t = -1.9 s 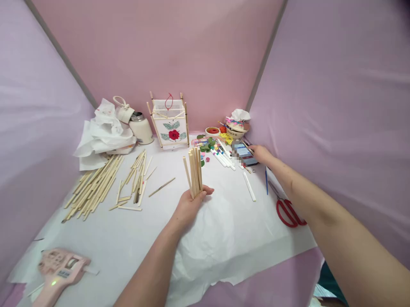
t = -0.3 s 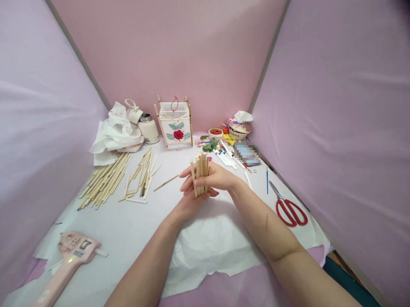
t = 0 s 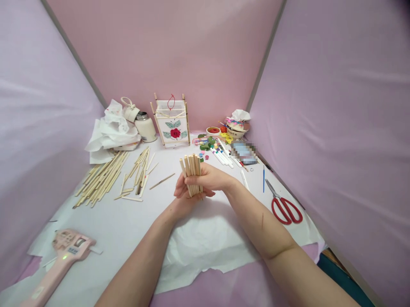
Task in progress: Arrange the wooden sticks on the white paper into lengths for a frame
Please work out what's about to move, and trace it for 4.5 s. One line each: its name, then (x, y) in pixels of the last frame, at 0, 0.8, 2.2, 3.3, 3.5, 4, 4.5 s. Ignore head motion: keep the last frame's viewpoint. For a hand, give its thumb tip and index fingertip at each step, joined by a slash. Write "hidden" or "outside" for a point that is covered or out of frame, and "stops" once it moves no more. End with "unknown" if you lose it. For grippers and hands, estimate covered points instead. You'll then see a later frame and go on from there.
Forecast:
bundle of wooden sticks: (193, 175) (196, 170) (193, 185) (197, 177) (196, 178) (193, 180) (196, 184)
left hand: (207, 193)/(211, 193) (202, 188)/(205, 187) (172, 186)/(176, 181) (204, 199)/(206, 190) (204, 194)/(206, 192) (201, 198)/(205, 196) (201, 200)/(205, 197)
right hand: (184, 183)/(181, 188) (189, 171)/(182, 175) (185, 182)/(177, 187) (188, 177)/(182, 183) (189, 177)/(182, 183) (185, 183)/(177, 187) (188, 177)/(179, 173)

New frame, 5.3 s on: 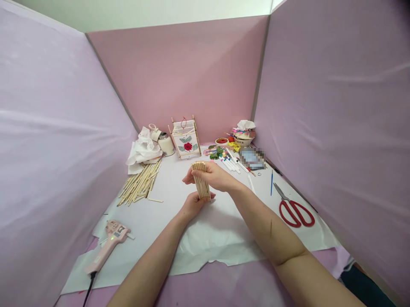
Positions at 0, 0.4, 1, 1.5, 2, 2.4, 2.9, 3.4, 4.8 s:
bundle of wooden sticks: (201, 180) (209, 183) (217, 194) (214, 206) (211, 209) (211, 210) (212, 210) (210, 210) (205, 207)
left hand: (210, 198)/(213, 196) (218, 207)/(220, 205) (227, 210)/(229, 209) (226, 224)/(227, 220) (221, 222)/(223, 217) (215, 213)/(224, 216) (216, 246)/(233, 256) (210, 208)/(217, 203) (212, 212)/(220, 209)
right hand: (189, 171)/(188, 177) (197, 162)/(196, 167) (205, 167)/(204, 168) (200, 176)/(199, 179) (203, 185)/(196, 181) (204, 201)/(197, 191) (205, 203)/(198, 192) (213, 187)/(207, 176) (208, 250)/(207, 199)

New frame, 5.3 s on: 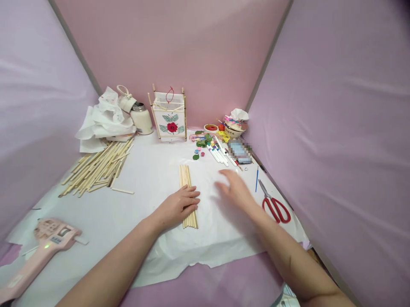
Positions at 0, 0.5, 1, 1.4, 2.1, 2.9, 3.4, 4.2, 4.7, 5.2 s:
thin bamboo skewer: hidden hidden hidden hidden (196, 238) (194, 226) (194, 225) (196, 224) stops
left hand: (196, 206)/(203, 204) (196, 206)/(202, 205) (195, 207)/(201, 203) (194, 207)/(199, 204) (181, 247)/(184, 237) (178, 231)/(180, 232) (178, 232)/(180, 231) (176, 231)/(179, 233) stops
right hand: (217, 182)/(218, 172) (245, 166)/(244, 168) (241, 158)/(238, 160) (232, 156)/(233, 154) (214, 232)/(214, 237) (211, 222)/(209, 226) (212, 220)/(209, 225) (196, 163)/(188, 162) stops

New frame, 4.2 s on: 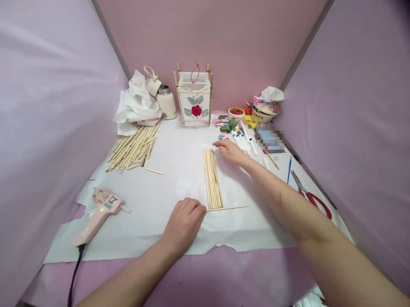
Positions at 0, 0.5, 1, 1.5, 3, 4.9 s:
single pale wooden stick: hidden hidden hidden hidden (220, 177) (228, 172)
single darker wooden stick: hidden hidden hidden hidden (223, 178) (227, 171)
left hand: (204, 212)/(207, 213) (201, 211)/(206, 213) (202, 211)/(207, 213) (203, 211)/(207, 212) (204, 212)/(207, 213) (230, 184)/(226, 186)
right hand: (222, 148)/(213, 147) (217, 148)/(211, 149) (218, 149)/(212, 149) (217, 149)/(212, 150) (215, 156)/(214, 149) (223, 143)/(223, 147)

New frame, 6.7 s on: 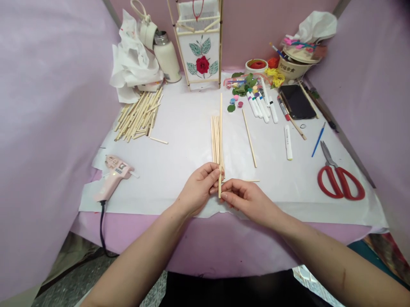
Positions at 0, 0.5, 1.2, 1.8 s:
single pale wooden stick: (221, 146) (224, 140) (194, 141) (211, 150)
left hand: (224, 170)/(222, 175) (224, 173)/(225, 177) (208, 157)/(207, 161) (224, 177)/(223, 181)
right hand: (222, 195)/(219, 197) (227, 191)/(229, 197) (250, 208)/(260, 223) (234, 201)/(229, 208)

